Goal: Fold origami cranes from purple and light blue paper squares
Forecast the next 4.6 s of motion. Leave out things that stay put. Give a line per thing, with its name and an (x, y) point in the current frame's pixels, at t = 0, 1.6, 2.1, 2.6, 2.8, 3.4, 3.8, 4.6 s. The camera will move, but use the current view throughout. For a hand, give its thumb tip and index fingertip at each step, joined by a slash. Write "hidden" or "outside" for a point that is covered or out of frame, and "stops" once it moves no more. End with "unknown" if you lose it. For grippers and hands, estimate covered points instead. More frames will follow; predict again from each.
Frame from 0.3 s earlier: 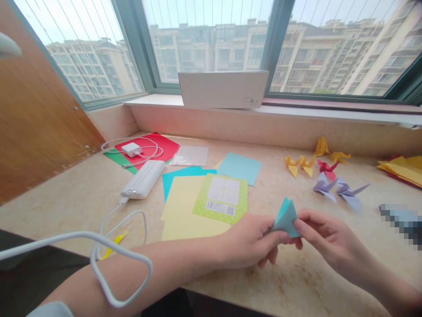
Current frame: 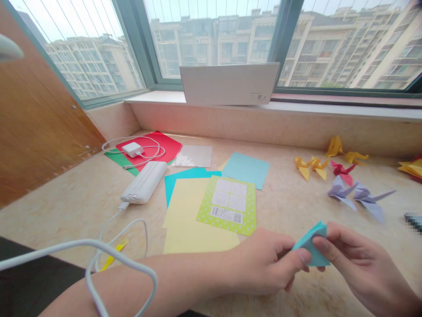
light blue folded origami paper: (313, 245) (324, 266) (326, 267) (300, 222) (299, 218) (292, 212) (295, 214) (291, 217)
left hand: (305, 260)/(316, 279) (320, 292)/(305, 302) (318, 292)/(299, 304) (291, 236)/(290, 262) (290, 228)/(295, 247) (290, 227)/(300, 243) (290, 228)/(305, 242) (294, 231)/(300, 243)

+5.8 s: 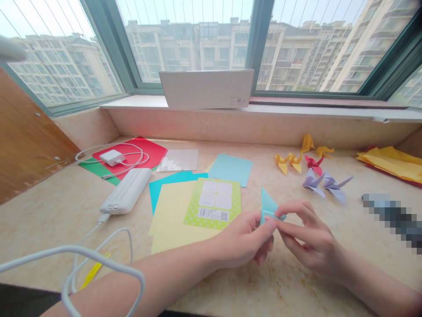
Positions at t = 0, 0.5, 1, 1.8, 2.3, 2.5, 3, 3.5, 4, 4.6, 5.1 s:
light blue folded origami paper: (268, 207) (268, 207) (272, 204) (281, 217) (287, 220) (290, 222) (280, 209) (271, 203) (274, 209) (273, 220) (272, 225)
left hand: (278, 222)/(274, 239) (277, 224)/(278, 228) (269, 215)/(272, 229) (270, 224)/(268, 248) (273, 228)/(271, 253) (275, 229)/(273, 257) (268, 214)/(270, 237) (272, 216)/(274, 231) (278, 230)/(283, 255) (281, 229)/(285, 254) (276, 218)/(273, 230)
right hand: (286, 229)/(269, 222) (279, 220)/(274, 214) (278, 217)/(276, 213) (275, 222)/(273, 228) (276, 220)/(277, 232) (278, 221)/(281, 236) (276, 218)/(285, 237) (279, 212)/(284, 231) (284, 213)/(289, 235) (283, 218)/(293, 243) (280, 218)/(290, 241)

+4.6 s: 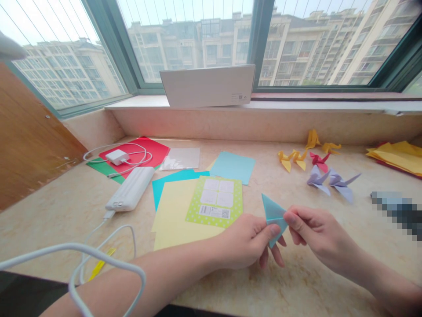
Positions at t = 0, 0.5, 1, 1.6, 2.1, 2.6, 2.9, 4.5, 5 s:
light blue folded origami paper: (274, 217) (273, 223) (274, 219) (268, 207) (274, 205) (267, 206) (266, 208) (275, 227) (277, 223)
left hand: (281, 227)/(287, 252) (277, 216)/(274, 228) (279, 222)/(286, 227) (272, 208)/(280, 226) (264, 202)/(270, 216) (270, 207)/(271, 224) (275, 214)/(276, 222) (275, 227)/(277, 215) (280, 230)/(277, 214)
right hand: (284, 216)/(295, 242) (281, 216)/(292, 239) (282, 215)/(281, 225) (275, 219)/(272, 196) (296, 200)/(288, 192) (285, 212)/(277, 209) (277, 227)/(266, 218) unknown

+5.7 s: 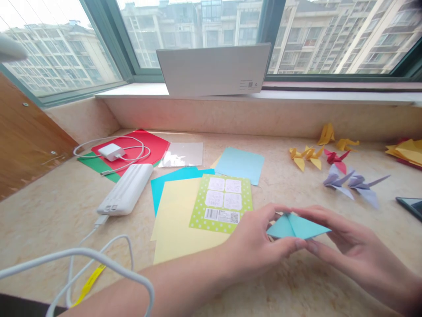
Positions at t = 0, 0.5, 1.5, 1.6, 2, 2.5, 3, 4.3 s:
light blue folded origami paper: (295, 227) (292, 219) (291, 219) (292, 220) (287, 216) (306, 223) (298, 225) (296, 225)
left hand: (310, 248)/(295, 216) (308, 239)/(296, 209) (300, 232)/(290, 206) (300, 233)/(291, 207) (295, 229)/(288, 202) (295, 236)/(308, 217) (300, 229)/(301, 214) (293, 234)/(275, 204)
right hand: (308, 243)/(294, 214) (310, 232)/(293, 211) (315, 224)/(297, 223) (318, 222)/(298, 217) (304, 232)/(292, 204) (326, 216)/(309, 217) (307, 216)/(307, 208) (308, 220)/(298, 215)

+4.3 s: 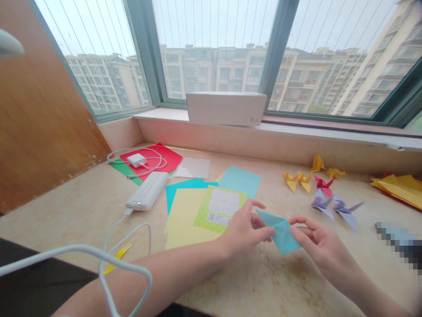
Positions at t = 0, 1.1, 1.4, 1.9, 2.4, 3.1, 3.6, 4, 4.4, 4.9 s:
light blue folded origami paper: (280, 232) (280, 229) (279, 231) (286, 223) (284, 221) (244, 193) (243, 198) (243, 194) (250, 202) (259, 204)
green polka-dot instruction card: (220, 209) (220, 209) (220, 209) (223, 210) (237, 237) stops
left hand: (277, 237)/(265, 214) (280, 232)/(281, 235) (276, 228)/(279, 234) (257, 258)/(240, 248) (288, 294)/(267, 272) (249, 198)/(245, 195) (247, 197)/(246, 202) (245, 193)/(245, 197) (247, 194)/(245, 200) (249, 199)/(248, 198)
right hand: (289, 227)/(284, 226) (285, 223)/(277, 225) (285, 225)/(278, 228) (291, 220)/(289, 221) (291, 216)/(288, 219) (250, 189)/(248, 189) (248, 191)/(247, 197) (249, 191)/(247, 197) (257, 200)/(252, 204) (267, 210)/(264, 209)

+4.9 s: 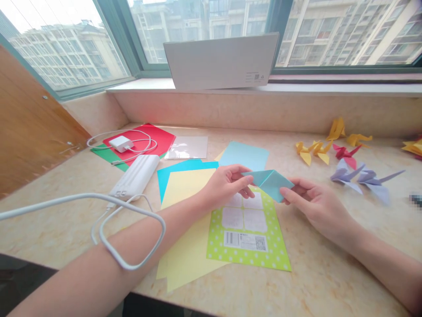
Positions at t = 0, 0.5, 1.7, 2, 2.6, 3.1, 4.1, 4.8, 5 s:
light blue folded origami paper: (269, 183) (267, 185) (266, 186) (266, 186) (266, 186) (268, 185) (263, 191) (259, 190) (261, 195)
left hand: (256, 179)/(255, 177) (255, 180)/(255, 179) (256, 181)/(256, 181) (256, 181)/(257, 181) (256, 181)/(256, 181) (257, 181)/(257, 176) (260, 186)/(262, 181) (265, 200)/(266, 177) (266, 206)/(270, 182)
right hand: (280, 190)/(275, 188) (278, 193)/(273, 183) (278, 193)/(273, 184) (278, 193)/(272, 184) (278, 193)/(271, 183) (278, 192)/(271, 182) (279, 196)/(268, 185) (278, 198)/(270, 192) (279, 196)/(277, 201)

